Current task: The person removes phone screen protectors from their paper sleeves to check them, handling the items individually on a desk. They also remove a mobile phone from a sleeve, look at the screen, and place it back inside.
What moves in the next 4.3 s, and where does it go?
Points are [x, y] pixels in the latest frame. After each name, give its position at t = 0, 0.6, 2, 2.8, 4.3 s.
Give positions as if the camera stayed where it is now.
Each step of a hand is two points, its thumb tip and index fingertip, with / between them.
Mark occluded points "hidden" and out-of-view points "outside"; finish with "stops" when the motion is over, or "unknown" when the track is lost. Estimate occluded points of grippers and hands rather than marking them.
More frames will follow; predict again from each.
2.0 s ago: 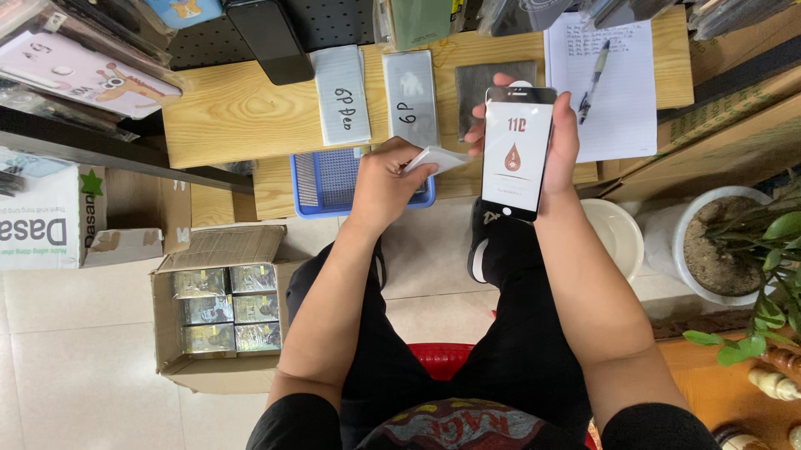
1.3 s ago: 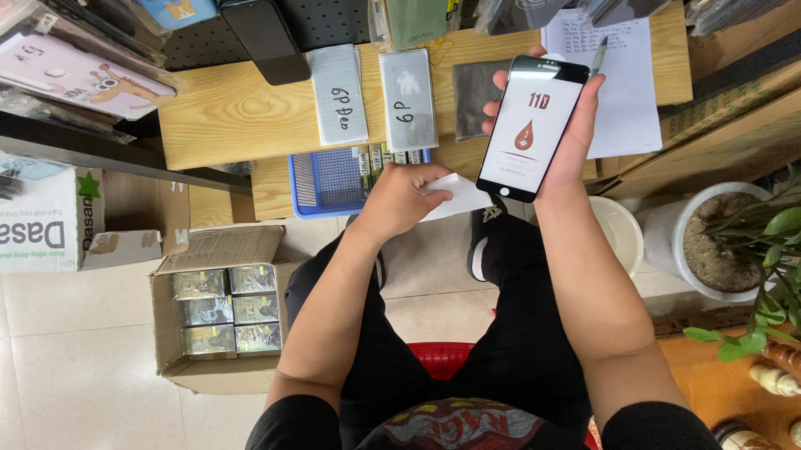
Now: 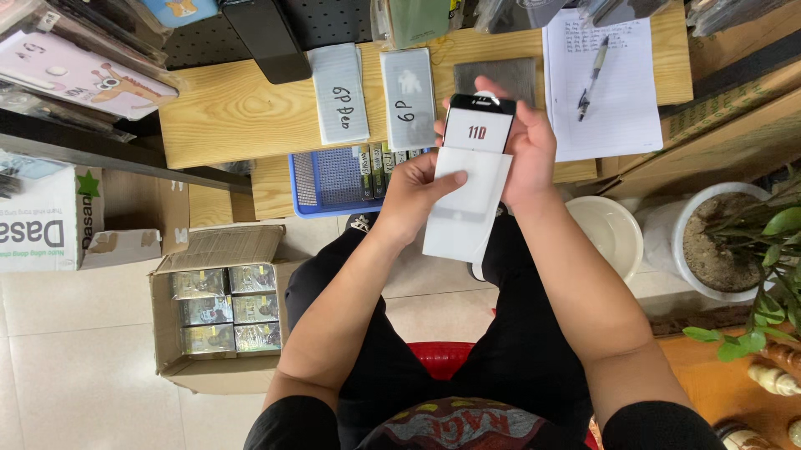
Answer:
plain white paper sleeve: [466, 204] [439, 181] [434, 127] stops
left hand: [464, 181]/[463, 175] [439, 157]/[433, 157] [426, 142]/[384, 130] [393, 134]/[383, 117] [426, 145]/[389, 139]
right hand: [518, 111]/[481, 87] [472, 137]/[452, 130] [436, 141]/[477, 132] [460, 130]/[471, 121] [437, 145]/[476, 136]

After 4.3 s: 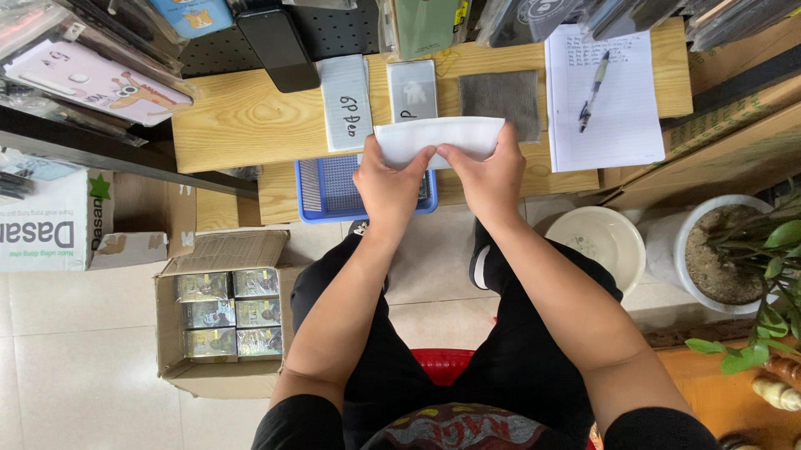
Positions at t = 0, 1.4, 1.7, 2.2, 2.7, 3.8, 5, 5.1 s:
plain white paper sleeve: [439, 139] [450, 105] [416, 116] [411, 111] stops
white sleeve labelled 6P Đen: [347, 103] [347, 103] [347, 103] [347, 103] [343, 106] [375, 130] [410, 210] [409, 208]
left hand: [432, 154]/[395, 148] [354, 133]/[344, 115] [348, 135]/[345, 125] [356, 136]/[357, 128] [336, 135]/[336, 129] [373, 165]/[374, 167] [357, 184]/[454, 188] [360, 182]/[452, 189]
right hand: [442, 155]/[480, 146] [472, 133]/[466, 126] [428, 157]/[420, 145] [425, 156]/[415, 140] [421, 160]/[415, 142] [438, 248]/[434, 199] [405, 239]/[414, 261] [406, 240]/[410, 253]

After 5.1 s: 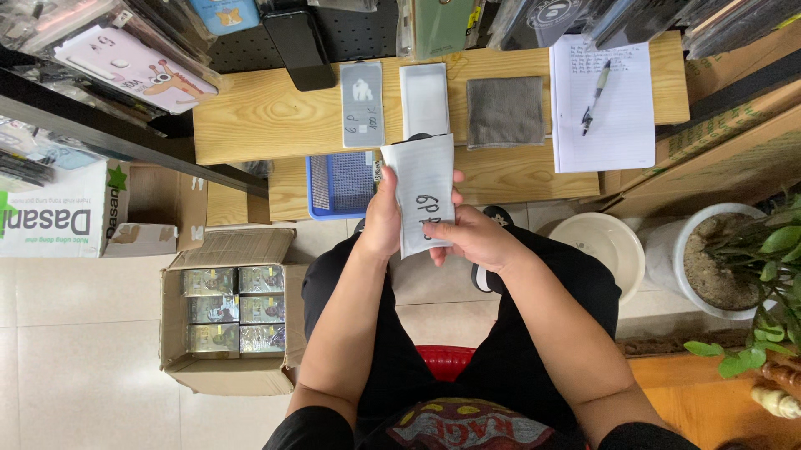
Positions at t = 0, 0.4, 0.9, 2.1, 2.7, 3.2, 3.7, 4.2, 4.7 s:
white sleeve labelled 6P Đen: [423, 195] [420, 187] [451, 225] [459, 250] [425, 229] [427, 265] [419, 263] [388, 201] [385, 218]
black printed screen protector: [421, 136] [417, 125] [465, 160] [490, 184] [458, 218] [438, 202] [435, 201] [417, 183] [406, 183]
left hand: [379, 167]/[464, 179] [378, 160]/[457, 172] [424, 179]/[494, 208] [446, 193]/[505, 216] [434, 181]/[491, 198] [409, 171]/[463, 181] [404, 172]/[448, 172] [381, 154]/[436, 150] [369, 155]/[428, 153]
right hand: [418, 228]/[421, 242] [422, 229]/[421, 229] [514, 175]/[468, 140] [550, 138]/[509, 114] [500, 167]/[467, 145] [477, 184]/[466, 146] [448, 204]/[434, 165] [425, 231]/[412, 195] [408, 258]/[396, 224]

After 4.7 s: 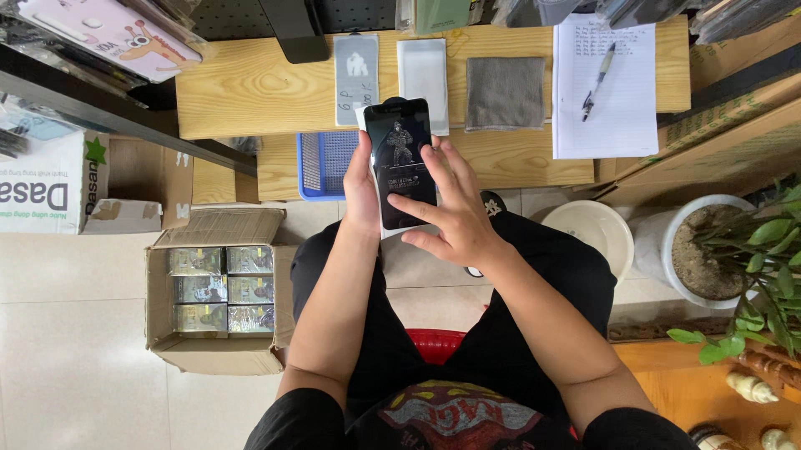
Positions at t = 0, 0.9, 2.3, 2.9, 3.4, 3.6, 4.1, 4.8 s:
white sleeve labelled 6P Đen: [379, 200] [369, 182] [371, 203] [399, 220] [374, 182] [375, 185] [406, 216] [422, 209]
black printed screen protector: [402, 164] [393, 159] [396, 165] [433, 196] [402, 162] [401, 164] [438, 198] [446, 204]
left hand: [363, 133]/[426, 132] [357, 134]/[424, 133] [358, 130]/[429, 136] [412, 152]/[462, 160] [359, 119]/[436, 116] [360, 117]/[436, 115] [421, 168]/[461, 174] [436, 175]/[467, 173]
right hand: [401, 242]/[390, 206] [394, 263]/[375, 237] [419, 252]/[394, 217] [469, 177]/[466, 125] [399, 275]/[375, 234] [399, 281]/[373, 238] [443, 219]/[424, 172] [447, 206]/[445, 146]

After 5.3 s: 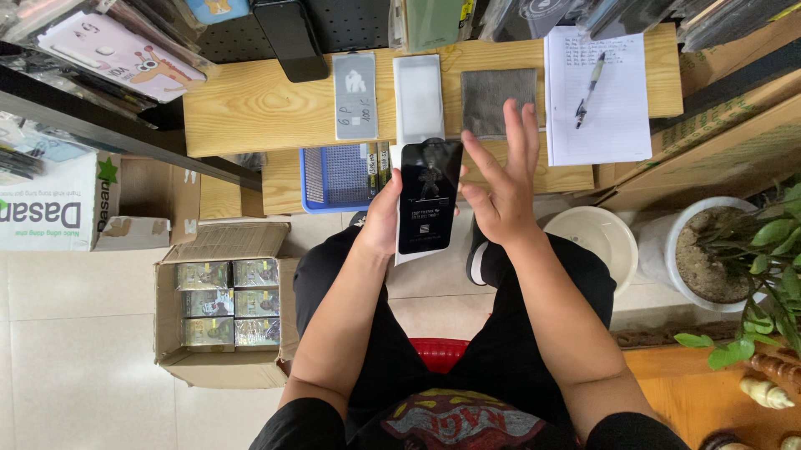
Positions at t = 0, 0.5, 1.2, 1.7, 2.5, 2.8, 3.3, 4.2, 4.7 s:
white sleeve labelled 6P Đen: [399, 219] [398, 197] [349, 161] [334, 173] [358, 183] [356, 193] [358, 187] [384, 188] [423, 210]
black printed screen protector: [428, 196] [426, 200] [375, 166] [357, 158] [374, 162] [368, 161] [372, 163] [396, 178] [439, 209]
left hand: [404, 167]/[449, 170] [400, 156]/[421, 160] [335, 137]/[369, 124] [311, 136]/[332, 104] [319, 140]/[339, 111] [311, 141]/[332, 111] [314, 142]/[330, 114] [367, 143]/[376, 122] [452, 201]/[442, 144]
right hand: [464, 193]/[464, 138] [448, 201]/[449, 144] [420, 244]/[409, 199] [420, 255]/[405, 216] [400, 261]/[388, 224] [420, 240]/[418, 193] [401, 264]/[392, 220] [420, 272]/[396, 236] [461, 205]/[428, 170]

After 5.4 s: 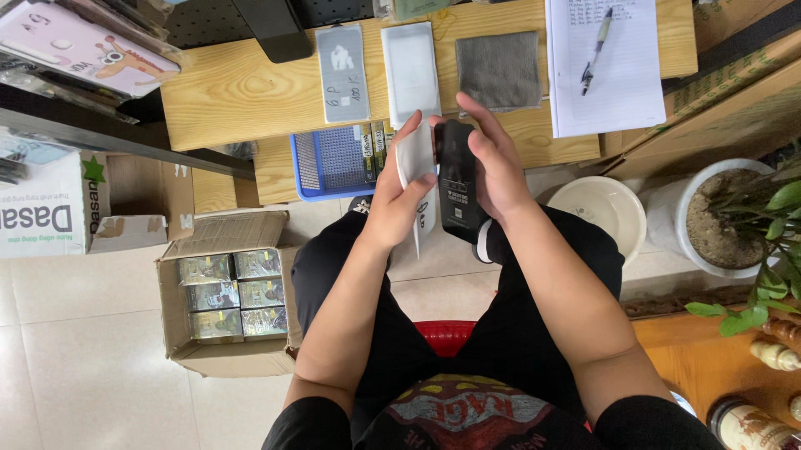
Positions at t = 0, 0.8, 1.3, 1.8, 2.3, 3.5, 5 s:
white sleeve labelled 6P Đen: [418, 185] [428, 193] [429, 195] [427, 187] [428, 188] [428, 197] [407, 159]
black printed screen protector: [458, 181] [486, 175] [476, 172] [474, 172] [475, 172] [478, 178] [516, 126]
left hand: [429, 175]/[412, 117] [430, 177]/[431, 131] [434, 162]/[440, 126] [426, 163]/[445, 156] [427, 168]/[443, 164] [427, 166]/[445, 177] [415, 168]/[422, 160]
right hand: [470, 139]/[460, 103] [539, 132]/[474, 110] [524, 122]/[465, 111] [524, 119]/[461, 108] [526, 124]/[466, 113] [531, 136]/[464, 121] [600, 107]/[569, 83]

